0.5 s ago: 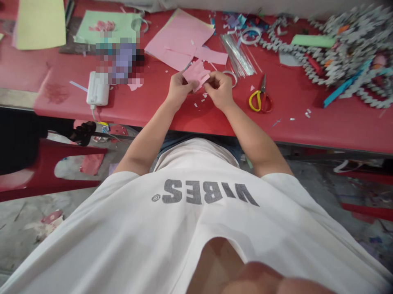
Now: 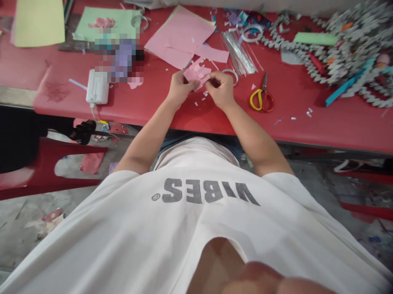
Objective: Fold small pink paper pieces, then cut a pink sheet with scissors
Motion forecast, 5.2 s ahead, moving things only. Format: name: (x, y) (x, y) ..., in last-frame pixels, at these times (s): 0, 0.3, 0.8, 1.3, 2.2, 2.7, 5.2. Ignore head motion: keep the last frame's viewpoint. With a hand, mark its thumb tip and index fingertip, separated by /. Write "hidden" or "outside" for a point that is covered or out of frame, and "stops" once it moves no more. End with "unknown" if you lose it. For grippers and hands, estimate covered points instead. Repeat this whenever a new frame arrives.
small notched pink paper piece: (197, 73) (197, 72) (196, 72) (197, 73) (196, 73) (197, 73) (201, 81)
left hand: (206, 77)/(194, 86) (207, 79)/(197, 79) stops
right hand: (200, 78)/(202, 82) (199, 80)/(203, 81) (197, 79)/(202, 82) (196, 80)/(200, 81) (202, 81)/(201, 83) (199, 75)/(204, 73) (201, 82)/(208, 73)

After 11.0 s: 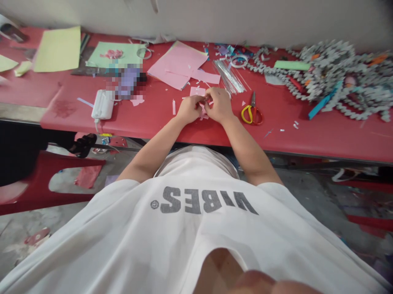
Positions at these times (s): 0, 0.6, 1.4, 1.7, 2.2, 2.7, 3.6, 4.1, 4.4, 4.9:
thin white tape roll: (209, 97) (211, 98) (213, 95) (213, 96) (215, 97) (213, 98) (216, 95) (220, 94) stops
left hand: (196, 109)/(207, 101) (197, 108)/(207, 99) (204, 100)/(203, 100) (200, 99)/(199, 101) (204, 104)/(209, 99) (205, 108)/(211, 99) (206, 98)/(208, 95) (169, 77)/(179, 83) (144, 79)/(160, 86) (144, 85)/(158, 91)
right hand: (204, 102)/(203, 97) (205, 101)/(206, 99) (201, 99)/(209, 93) (201, 101)/(207, 94) (204, 98)/(209, 95) (203, 99)/(210, 98) (208, 95)/(211, 97) (214, 91)/(214, 93) stops

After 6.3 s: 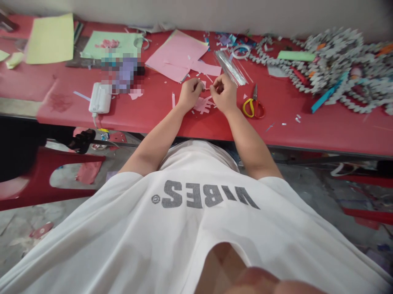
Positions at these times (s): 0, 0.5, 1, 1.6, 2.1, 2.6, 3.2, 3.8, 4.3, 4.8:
small notched pink paper piece: (203, 105) (203, 105) (203, 105) (203, 105) (203, 105) (203, 105) (203, 105) (202, 105) (205, 104) (203, 91)
left hand: (206, 80)/(204, 90) (206, 82)/(204, 85) (203, 82)/(200, 90) (209, 79)/(205, 88) (208, 87)/(210, 87) (205, 93)/(212, 89) (209, 85)/(209, 86) (204, 73)/(201, 81) (201, 104)/(207, 92) (204, 95)/(205, 91)
right hand: (211, 84)/(214, 88) (208, 85)/(212, 88) (205, 88)/(211, 90) (204, 88)/(210, 90) (207, 86)/(208, 89) (209, 82)/(208, 88) (207, 82)/(210, 90) (202, 105)/(207, 103) (206, 103)/(205, 105) (200, 98)/(204, 86)

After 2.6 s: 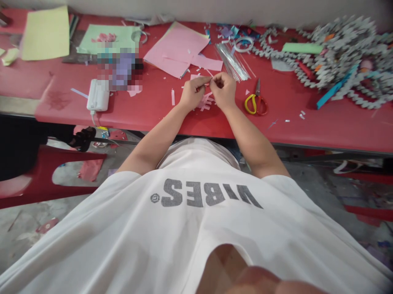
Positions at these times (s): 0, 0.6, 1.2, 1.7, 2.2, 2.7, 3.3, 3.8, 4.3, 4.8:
small notched pink paper piece: (205, 102) (205, 102) (202, 101) (205, 101) (203, 87) (201, 90) (220, 71) (237, 55) stops
large pink paper sheet: (176, 49) (176, 49) (176, 49) (176, 49) (176, 49) (176, 49) (176, 44) (175, 24) (206, 54) (192, 65)
pink paper strip: (208, 63) (208, 63) (208, 63) (208, 63) (208, 63) (208, 63) (208, 63) (201, 43) (236, 64) (231, 55)
left hand: (205, 89)/(212, 85) (209, 81)/(209, 81) (204, 68)/(200, 76) (201, 100)/(207, 88) (204, 91)/(205, 87) (204, 88)/(206, 86) (178, 75)/(173, 73) (154, 8)/(157, 8) (169, 84)/(174, 80) (165, 64)/(166, 67)
right hand: (209, 77)/(209, 84) (207, 77)/(210, 86) (202, 102)/(207, 100) (206, 100)/(205, 101) (200, 94)/(204, 82) (203, 96)/(201, 94) (228, 74)/(229, 73) (223, 78)/(222, 80) (214, 82)/(214, 77) (215, 80)/(218, 68)

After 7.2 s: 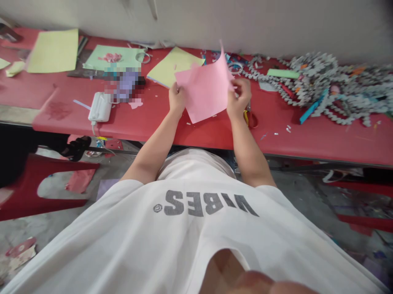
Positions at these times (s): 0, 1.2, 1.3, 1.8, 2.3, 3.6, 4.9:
large pink paper sheet: (204, 90) (211, 84) (211, 84) (213, 87) (214, 93) (207, 122) (185, 103)
pink paper strip: (226, 65) (236, 84) stops
left hand: (184, 84)/(184, 89) (198, 87)/(196, 85) (197, 85)/(196, 87) (198, 89)/(198, 87) (191, 96)/(194, 93) (178, 110)/(183, 104) (195, 98)/(188, 66)
right hand: (229, 86)/(228, 81) (208, 101)/(213, 90) (207, 102)/(213, 89) (216, 96)/(216, 90) (233, 83)/(228, 84) (245, 109)/(235, 111) (222, 121)/(218, 123)

